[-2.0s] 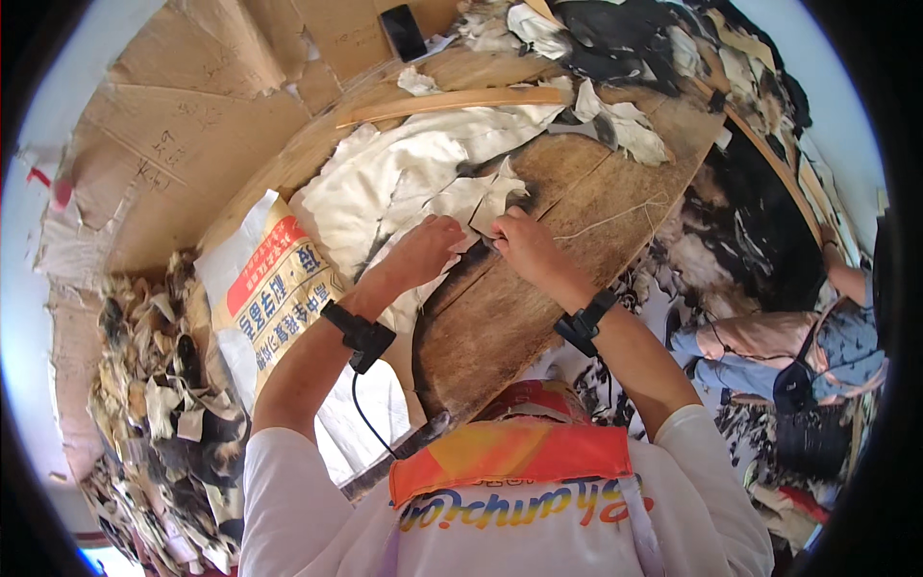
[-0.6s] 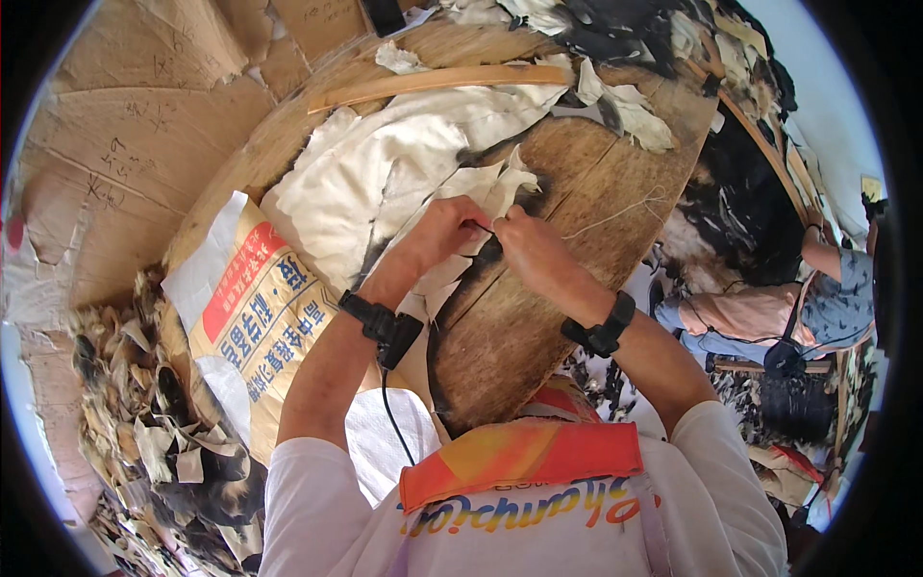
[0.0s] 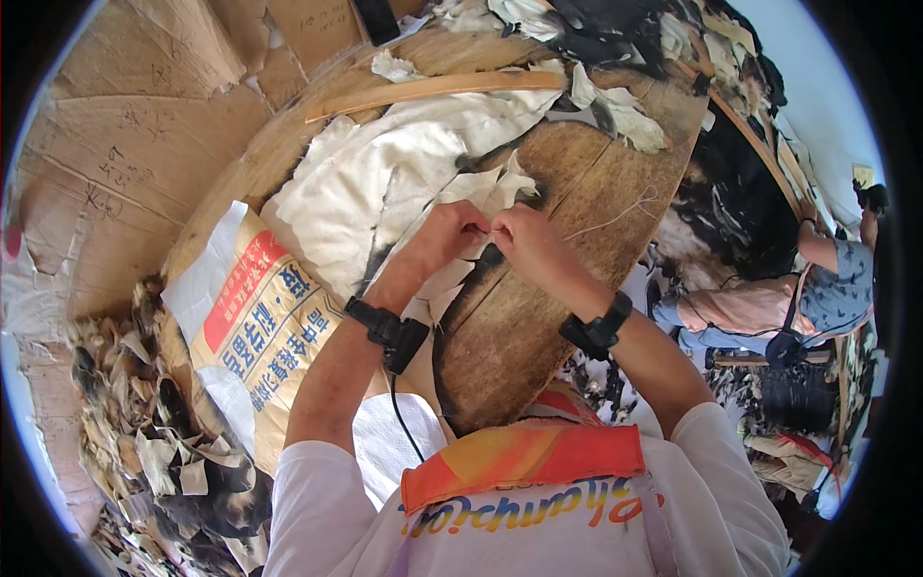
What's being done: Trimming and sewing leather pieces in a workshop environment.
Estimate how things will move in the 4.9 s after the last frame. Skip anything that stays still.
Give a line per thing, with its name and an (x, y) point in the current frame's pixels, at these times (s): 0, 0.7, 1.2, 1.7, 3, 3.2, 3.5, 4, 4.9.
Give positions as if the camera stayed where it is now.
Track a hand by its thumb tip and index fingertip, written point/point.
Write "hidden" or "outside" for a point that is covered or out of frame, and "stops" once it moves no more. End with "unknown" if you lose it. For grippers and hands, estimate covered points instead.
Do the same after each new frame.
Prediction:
right hand: (497, 234)/(499, 231) (490, 239)/(496, 237) (506, 219)/(503, 217) (502, 233)/(509, 227) (495, 241)/(510, 211) (494, 238)/(505, 211) (495, 235)/(502, 208) (494, 232)/(501, 209) (493, 225)/(495, 217)

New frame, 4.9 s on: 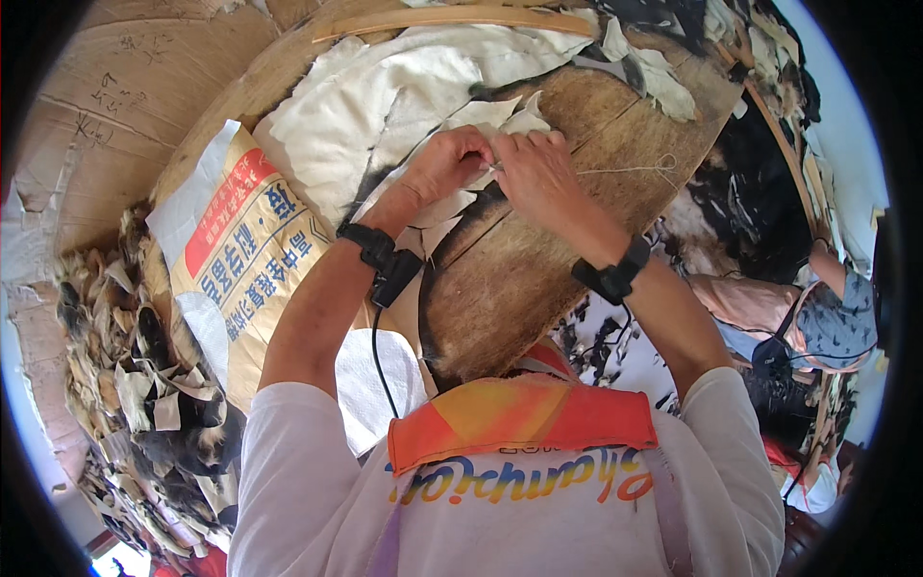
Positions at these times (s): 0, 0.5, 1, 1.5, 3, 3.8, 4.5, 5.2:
needle with white thread: (613, 170) (601, 171) (576, 201) (564, 208) (503, 202) (499, 243) (509, 272) (496, 237)
right hand: (502, 160)/(506, 152) (485, 173)/(491, 172) (633, 190)/(626, 201) (609, 227)/(612, 215) (423, 281)/(425, 277) (510, 275)/(513, 276) (504, 410)/(499, 409) (512, 277)/(517, 278)

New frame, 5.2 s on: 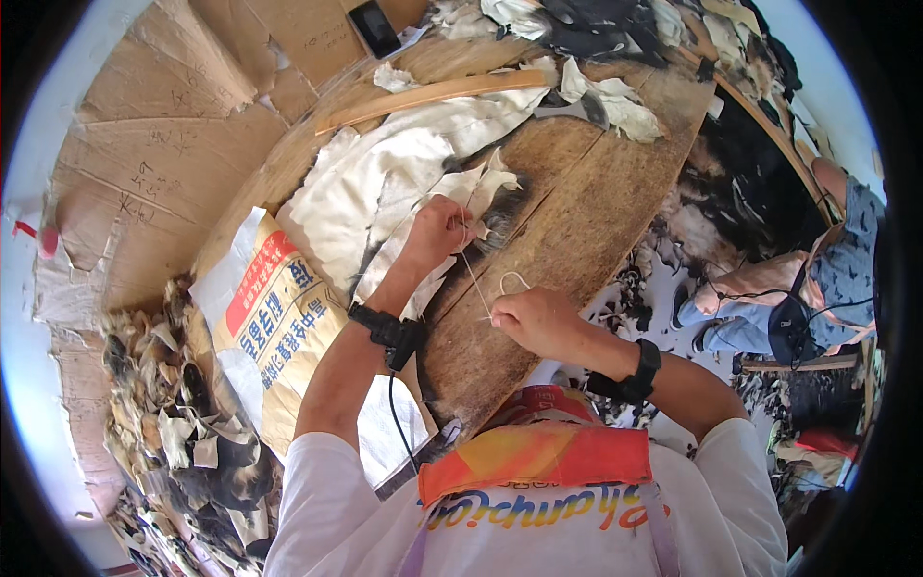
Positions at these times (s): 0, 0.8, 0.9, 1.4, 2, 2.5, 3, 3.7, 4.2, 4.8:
cream patchwork fur hide: (461, 188) (458, 190) (458, 190) (460, 193) (452, 242) (460, 192) (462, 191) (465, 190) (442, 200) (408, 232)
needle with white thread: (480, 288) (499, 264) (499, 261) (521, 276) (469, 241) (488, 277) (548, 245) (477, 244) (527, 236) (665, 109)
left hand: (472, 233)/(465, 217) (463, 227)/(463, 222) (463, 227)/(463, 223) (463, 227)/(463, 225) (468, 211)/(473, 213) (467, 225)/(460, 219) (466, 224)/(463, 220) (469, 224)/(463, 220) (457, 230)/(455, 229) (496, 237)/(458, 205)
right hand: (498, 321)/(504, 322) (481, 230)/(479, 224) (490, 230)/(487, 224) (580, 307)/(587, 302) (445, 182)/(454, 187) (513, 308)/(517, 307) (611, 230)/(608, 228) (470, 214)/(472, 231) (549, 236)/(554, 252) (660, 88)/(655, 79)

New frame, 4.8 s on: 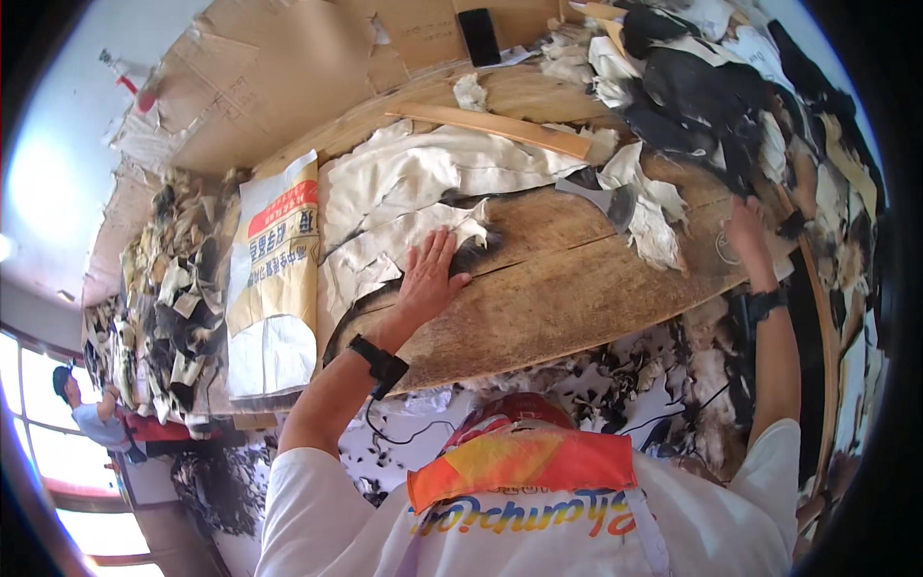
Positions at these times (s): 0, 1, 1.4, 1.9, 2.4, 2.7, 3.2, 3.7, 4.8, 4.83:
cream patchwork fur hide: (411, 234) (422, 246) (392, 257) (418, 245) (418, 245) (418, 245) (418, 245) (473, 228) stops
white vest pattern with printed back: (274, 274) (274, 274) (274, 274) (277, 275) (294, 263) (334, 244) stops
metal fur knife: (601, 199) (601, 199) (601, 199) (601, 199) (601, 199) (601, 199) (576, 192) stops
left hand: (466, 277)/(449, 234) (487, 269)/(468, 229) (487, 269)/(467, 230) (254, 318)/(268, 328) (353, 273)/(354, 255) (389, 289)/(387, 257) (473, 269)/(465, 234) (464, 244)/(462, 228) (476, 265)/(468, 235) (478, 266)/(469, 234)
right hand: (731, 220)/(732, 207) (488, 218)/(499, 213) (480, 228)/(480, 220) (538, 220)/(536, 212) (583, 242)/(584, 235) (586, 254)/(586, 250) (587, 205)/(591, 192) (467, 209)/(475, 207) (490, 225)/(493, 226) (489, 223)/(491, 224)

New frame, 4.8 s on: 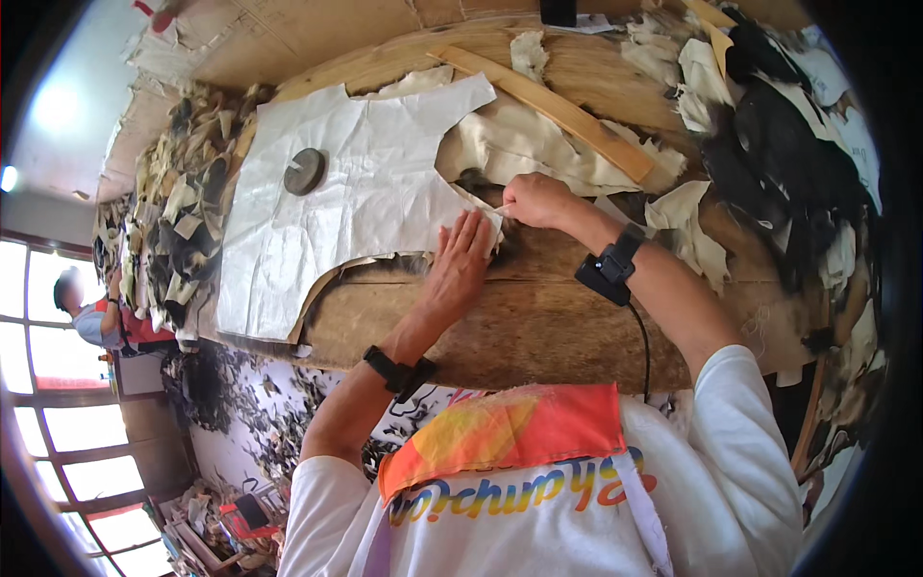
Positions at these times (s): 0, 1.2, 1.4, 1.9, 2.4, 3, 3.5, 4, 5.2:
cream patchwork fur hide: (487, 208) (495, 214) (495, 214) (490, 215) (485, 217) (482, 211) (480, 210) (476, 210) (500, 139)
metal fur knife: (623, 219) (617, 205) (593, 182) (386, 179) (437, 220) (449, 235) (461, 237) (465, 235) (439, 248)
left hand: (483, 257)/(483, 220) (485, 250)/(483, 210) (458, 221)/(455, 184) (443, 224)/(435, 214) (462, 210)/(456, 210) (480, 218)/(465, 215) (489, 223)/(474, 222) (498, 225)/(485, 228) (491, 229)/(474, 225)
right hand: (509, 211)/(512, 211) (620, 204)/(625, 188) (585, 176)/(596, 161) (381, 211)/(396, 183) (509, 214)/(500, 203) (505, 208)/(506, 206) (496, 205)/(502, 204) (493, 208)/(495, 204) (379, 235)/(363, 207)

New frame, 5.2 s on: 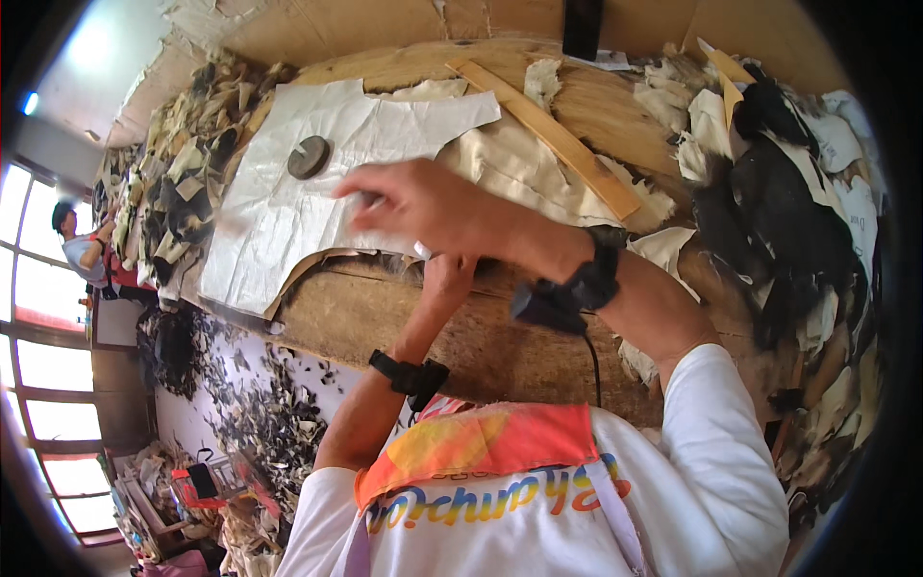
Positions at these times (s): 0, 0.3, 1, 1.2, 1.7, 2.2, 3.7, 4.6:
cream patchwork fur hide: (505, 159) (471, 210) (462, 211) (459, 211) (463, 214) (460, 209) (485, 248) (485, 248)
metal fur knife: (427, 250) (423, 215) (439, 224) (439, 227) (439, 229) (434, 218) (362, 192) (569, 177)
left hand: (480, 241)/(465, 235) (454, 211)/(444, 210) (464, 223)/(450, 218) (467, 225)/(453, 222) (474, 231)/(458, 230) (470, 230)/(451, 215) (394, 196)/(381, 188) (400, 265)/(401, 256)
right hand: (373, 224)/(363, 196) (488, 225)/(481, 213) (486, 220)/(489, 221) (484, 222)/(487, 219) (477, 216)/(477, 213) (475, 218)/(478, 215) (500, 260)/(495, 242) (541, 163)/(512, 186)

